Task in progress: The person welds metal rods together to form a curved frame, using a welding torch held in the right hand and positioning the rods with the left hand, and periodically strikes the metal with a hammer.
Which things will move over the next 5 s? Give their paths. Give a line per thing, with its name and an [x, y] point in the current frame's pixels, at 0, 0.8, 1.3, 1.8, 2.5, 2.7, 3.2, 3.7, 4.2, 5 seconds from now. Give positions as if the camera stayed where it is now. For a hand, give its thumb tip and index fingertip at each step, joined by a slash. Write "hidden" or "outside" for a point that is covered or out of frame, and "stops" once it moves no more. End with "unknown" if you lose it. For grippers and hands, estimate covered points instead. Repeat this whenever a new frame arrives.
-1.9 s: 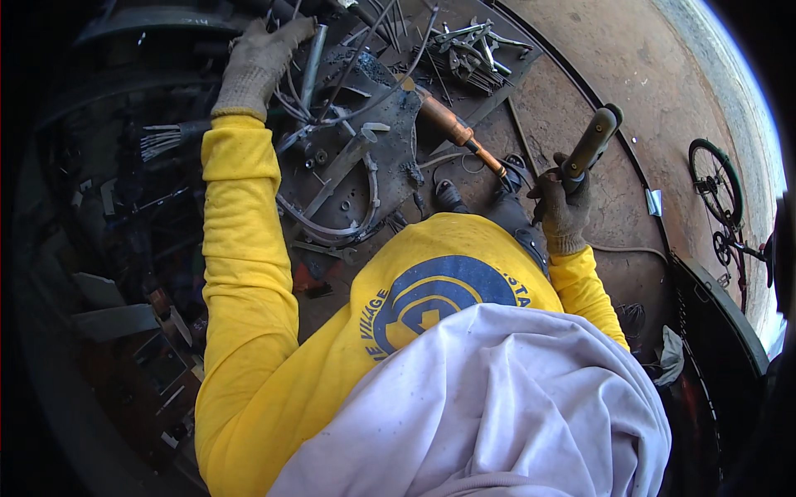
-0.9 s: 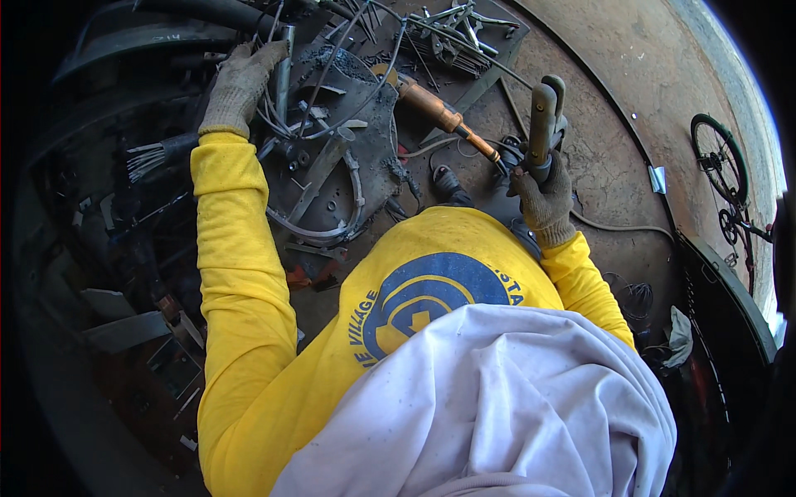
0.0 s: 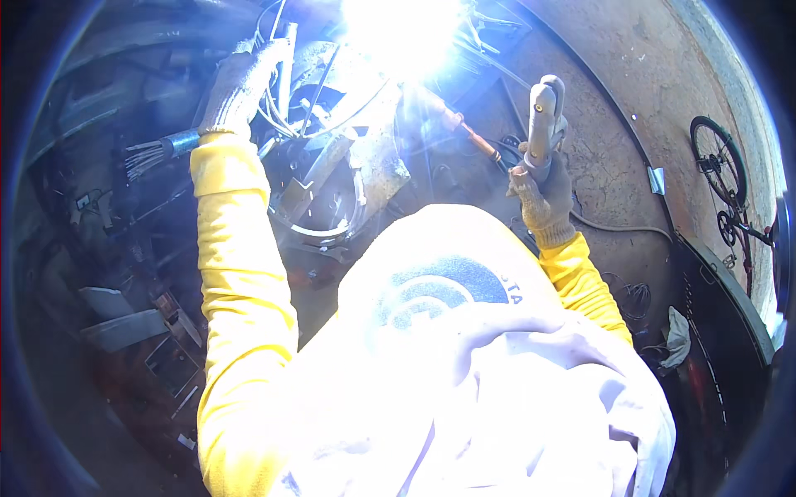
welding electrode holder with rod: [544, 127] [551, 126] [546, 126] [541, 124] [559, 125] [553, 127] [537, 130] [531, 127] [528, 126] [563, 125]
left hand: [279, 47]/[269, 54] [283, 41]/[279, 47] [284, 45]/[263, 43] [282, 48]/[252, 44] [280, 60]/[268, 47] [288, 49]/[266, 41] [285, 43]/[244, 43] [289, 42]/[246, 41] [281, 44]/[269, 50] [289, 44]/[261, 35]
right hand: [514, 170]/[526, 146] [519, 166]/[526, 141] [516, 170]/[524, 153] [512, 168]/[522, 154] [526, 166]/[532, 143] [522, 167]/[530, 151] [517, 168]/[527, 148] [505, 170]/[526, 145] [504, 164]/[524, 152] [530, 164]/[540, 141]

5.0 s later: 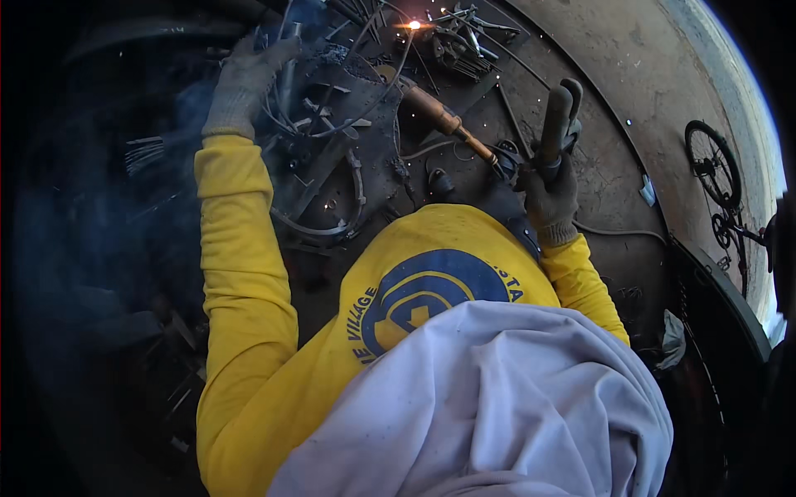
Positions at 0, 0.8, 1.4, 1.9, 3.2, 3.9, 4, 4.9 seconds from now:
welding electrode holder with rod: [558, 128] [582, 131] [548, 139] [554, 141] [520, 148] [532, 145] [531, 145] [520, 147]
curved metal rod frame: [336, 72] [317, 32] [332, 77] [318, 89] [312, 97] stops
left hand: [293, 45]/[265, 35] [289, 53]/[223, 14] [319, 89]/[284, 51] [301, 96]/[260, 57] [287, 106]/[260, 80] [288, 107]/[256, 66] [290, 107]/[257, 66] [295, 108]/[261, 78]
right hand: [526, 166]/[536, 144] [544, 162]/[552, 142] [526, 183]/[535, 167] [527, 183]/[536, 166] [509, 194]/[523, 173] [514, 188]/[523, 164] [517, 192]/[526, 166] [511, 195]/[522, 174]

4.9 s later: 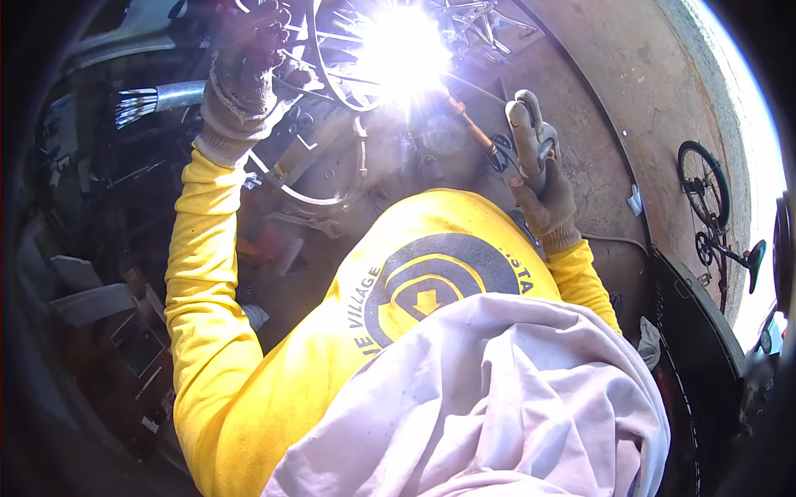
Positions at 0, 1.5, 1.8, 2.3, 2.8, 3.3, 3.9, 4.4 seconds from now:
welding electrode holder with rod: [527, 139] [534, 137] [541, 136] [580, 136] [575, 145] [545, 144] [526, 134] [526, 135]
curved metal rod frame: [336, 57] [338, 63] [336, 59] [346, 28] [347, 41] [326, 57] [329, 60] [335, 56]
left hand: [312, 66]/[290, 23] [309, 70]/[294, 23] [308, 71]/[289, 23] [311, 5]/outside outside [320, 9]/outside [330, 3]/outside [333, 7]/outside
right hand: [513, 183]/[526, 165] [516, 182]/[527, 163] [521, 179]/[528, 159] [545, 166]/[551, 149] [538, 176]/[549, 158] [522, 181]/[536, 152] [506, 174]/[526, 144] [508, 173]/[527, 142]

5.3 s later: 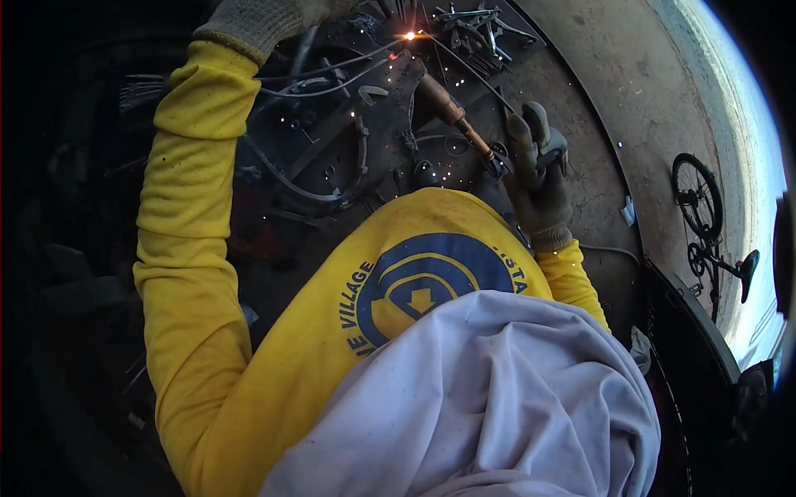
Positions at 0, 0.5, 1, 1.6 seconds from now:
welding electrode holder with rod: [529, 147] [518, 140] [514, 135] [529, 139]
left hand: [347, 6]/outside outside stops
right hand: [511, 178]/[532, 145] [504, 174]/[521, 145] [498, 173]/[520, 140] [509, 173]/[529, 124]

